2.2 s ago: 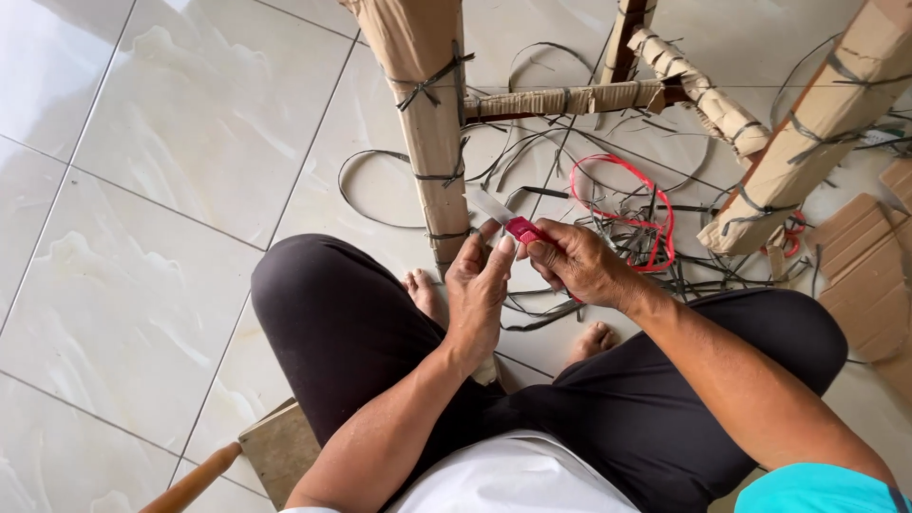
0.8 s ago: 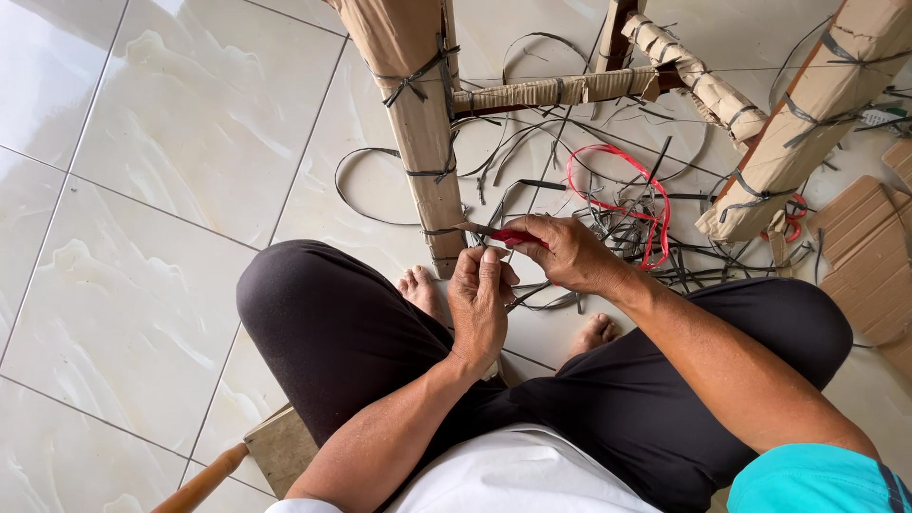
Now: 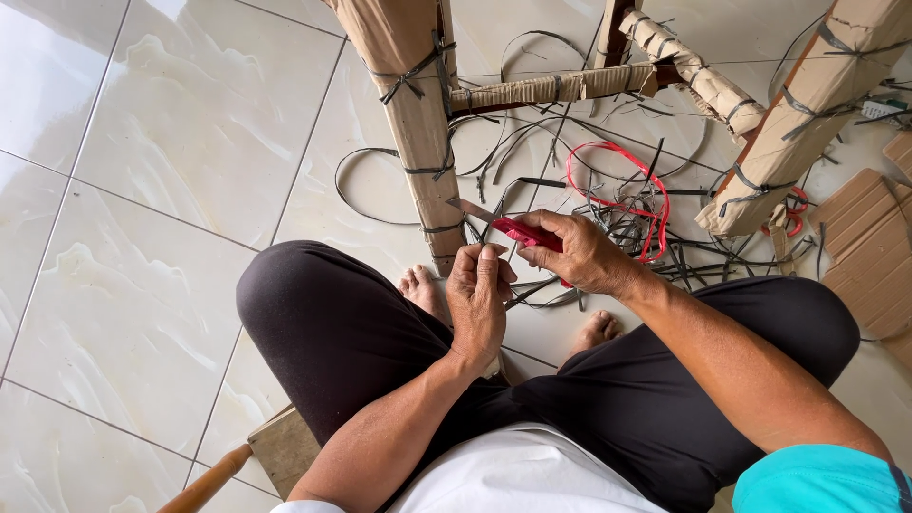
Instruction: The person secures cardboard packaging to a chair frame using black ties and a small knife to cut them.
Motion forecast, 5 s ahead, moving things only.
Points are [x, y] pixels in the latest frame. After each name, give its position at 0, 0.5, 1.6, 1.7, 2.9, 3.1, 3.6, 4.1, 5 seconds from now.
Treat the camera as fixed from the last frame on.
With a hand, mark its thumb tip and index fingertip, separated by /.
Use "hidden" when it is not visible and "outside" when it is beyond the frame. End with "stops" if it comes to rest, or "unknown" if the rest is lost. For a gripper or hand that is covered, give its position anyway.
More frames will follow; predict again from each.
red utility knife: [507, 227] [499, 231] [489, 235] [487, 232] [495, 233] [498, 235] stops
left hand: [489, 249]/[503, 254] [506, 246]/[506, 248] [511, 242]/[512, 249] [508, 239]/[510, 247] [496, 236]/[502, 238] [499, 240]/[504, 242] stops
right hand: [522, 254]/[510, 227] [520, 251]/[520, 237] [519, 252]/[517, 257] [520, 251]/[514, 257] [516, 256]/[523, 255] [515, 253]/[527, 255] [519, 254]/[522, 259] [514, 253]/[528, 253] [528, 257]/[525, 261]

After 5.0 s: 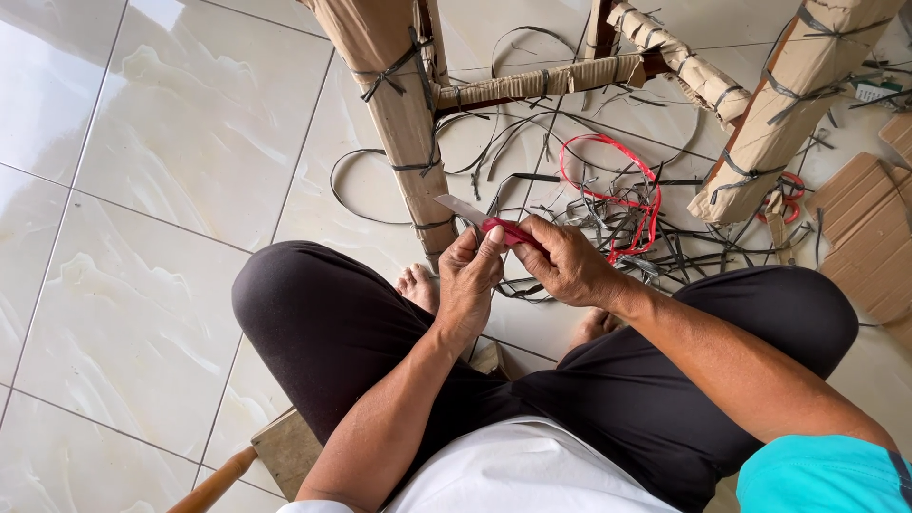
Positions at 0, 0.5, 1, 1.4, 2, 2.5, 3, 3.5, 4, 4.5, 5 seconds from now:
red utility knife: [494, 227] [499, 230] [503, 235] [502, 238] [513, 221] [498, 230] [496, 230] [492, 233] [541, 221] [569, 258] [560, 263]
black plastic tie: [477, 235] [478, 236] [479, 234] [476, 231] [475, 229] [470, 240] [467, 239] [470, 240] [497, 257] [445, 256] [468, 233]
left hand: [496, 231]/[501, 245] [506, 231]/[506, 236] [506, 239]/[507, 226] [497, 245]/[503, 223] [473, 237]/[498, 236] [484, 249]/[512, 256] [487, 249]/[512, 259] [493, 248]/[516, 263] [511, 260]/[532, 261] [378, 220]/[396, 207] [412, 213]/[434, 207]
right hand: [519, 249]/[517, 253] [510, 261]/[518, 253] [514, 261]/[517, 245] [512, 263]/[517, 248] [517, 231]/[508, 227] [504, 235]/[503, 227] [499, 237]/[497, 230] [492, 241]/[492, 239] [536, 238]/[544, 234] [573, 265]/[575, 260] [498, 244]/[485, 256]

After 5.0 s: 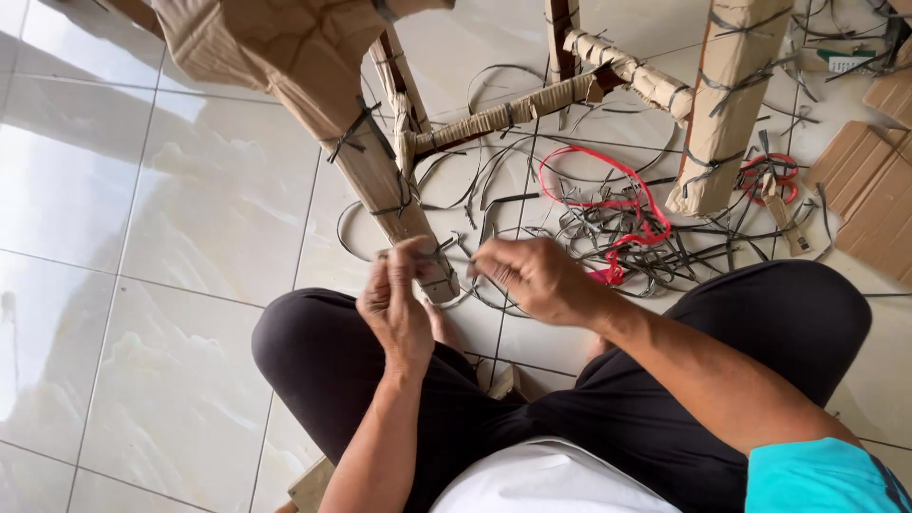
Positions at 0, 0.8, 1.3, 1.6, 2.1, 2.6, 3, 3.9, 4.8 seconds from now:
red utility knife: [549, 273] [478, 279] stops
black plastic tie: [453, 259] [419, 178] [406, 143] [384, 214] [358, 198] [397, 168] [378, 191] [386, 197] [370, 190]
left hand: [401, 248]/[421, 240] [359, 150]/[377, 160] [301, 147]/[327, 150] [315, 183]/[342, 187] [314, 189]/[333, 199] [380, 191]/[389, 186] [396, 199]/[389, 186] [379, 194]/[388, 211] [372, 202]/[347, 190]
right hand: [481, 265]/[472, 278] [436, 177]/[434, 190] [434, 143]/[425, 156] [421, 179]/[425, 209] [430, 338]/[431, 333] [433, 200]/[422, 165] [386, 187]/[386, 190] [393, 208]/[402, 217] [388, 188]/[363, 168]

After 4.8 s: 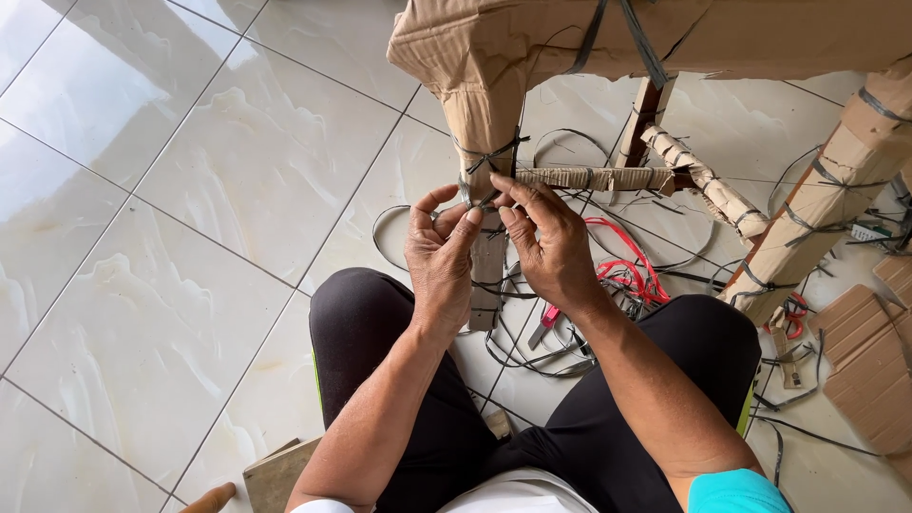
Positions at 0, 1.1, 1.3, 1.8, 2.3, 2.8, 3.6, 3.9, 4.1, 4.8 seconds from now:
black plastic tie: [480, 204] [494, 194] [485, 197] [481, 194] [476, 191] [491, 190] [505, 185] [500, 183] [500, 191] [499, 204]
left hand: [474, 214]/[449, 194] [476, 208]/[476, 199] [481, 207]/[482, 205] [464, 204]/[473, 208] [467, 188]/[457, 213] [463, 193]/[447, 224] [477, 192]/[489, 177] [479, 192]/[480, 186] [483, 196]/[488, 188] [496, 215]/[498, 203]
right hand: [506, 209]/[491, 183] [523, 193]/[527, 218] [492, 202]/[495, 223] [459, 205]/[459, 226] [496, 188]/[499, 218] [535, 197]/[532, 220] [534, 206]/[533, 196] [524, 194]/[526, 197] [507, 210]/[504, 204] [508, 199]/[511, 200]

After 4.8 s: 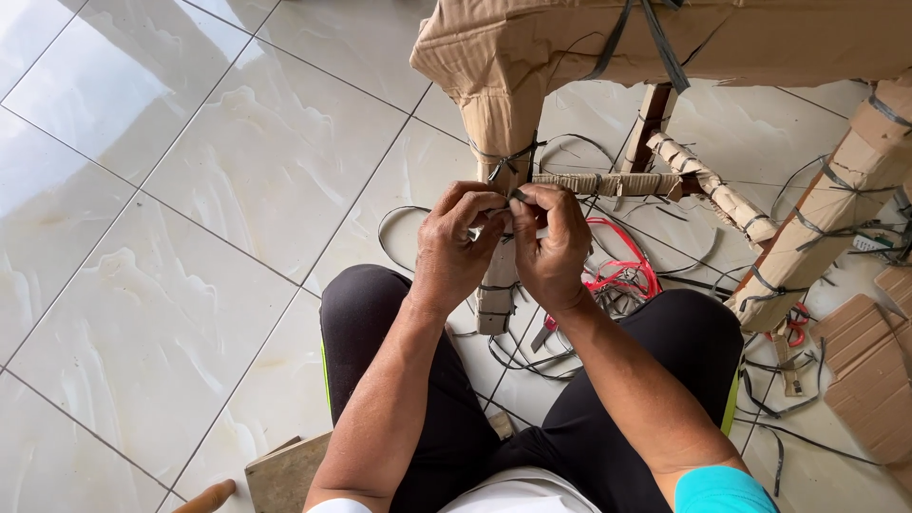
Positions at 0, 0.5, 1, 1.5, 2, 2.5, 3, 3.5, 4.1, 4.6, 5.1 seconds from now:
black plastic tie: [507, 202] [489, 200] [484, 194] [484, 194] [483, 197] [484, 200] [491, 207] [490, 205] [491, 204] [489, 206] [493, 198]
left hand: [505, 213]/[507, 201] [493, 206]/[482, 194] [486, 207]/[464, 175] [482, 211]/[446, 174] [484, 206]/[441, 173] [477, 216]/[436, 177] [485, 223]/[467, 189] [495, 216]/[481, 196] [491, 212]/[478, 192] [486, 220]/[472, 192] [460, 211]/[450, 175]
right hand: [517, 198]/[520, 199] [493, 214]/[490, 198] [492, 214]/[488, 197] [494, 209]/[489, 197] [492, 213]/[486, 201] [496, 206]/[490, 203] [501, 199]/[499, 205] [500, 196]/[490, 209] [506, 195]/[491, 209] [505, 193]/[492, 207] [524, 189]/[526, 199]

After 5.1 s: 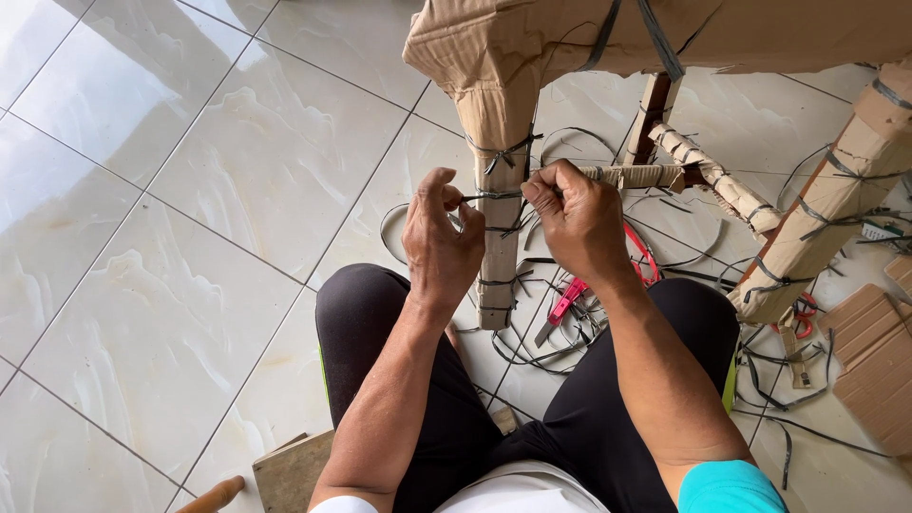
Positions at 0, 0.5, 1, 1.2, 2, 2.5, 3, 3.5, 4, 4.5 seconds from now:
red utility knife: [560, 309] [560, 309] [560, 309] [560, 309] [560, 309] [560, 309] [560, 309] [652, 280] [818, 215] [642, 254]
black plastic tie: [494, 195] [501, 197] [501, 190] [506, 194] [511, 191] [502, 184] [511, 188] [503, 188] [502, 188] [508, 192]
left hand: [461, 209]/[450, 172] [487, 219]/[481, 223] [457, 180]/[464, 192] [493, 190]/[497, 202] [489, 195]/[478, 183] [486, 193]/[483, 182] [498, 193]/[489, 192] [489, 194]/[479, 196] [484, 197]/[477, 200] [485, 207]/[484, 211]
right hand: [525, 185]/[528, 195] [527, 198]/[523, 222] [550, 174]/[538, 201] [544, 171]/[539, 200] [499, 255]/[495, 259] [459, 330]/[457, 323] [564, 324]/[551, 324] [582, 312]/[575, 310] [600, 325]/[591, 319] [601, 307]/[592, 294]

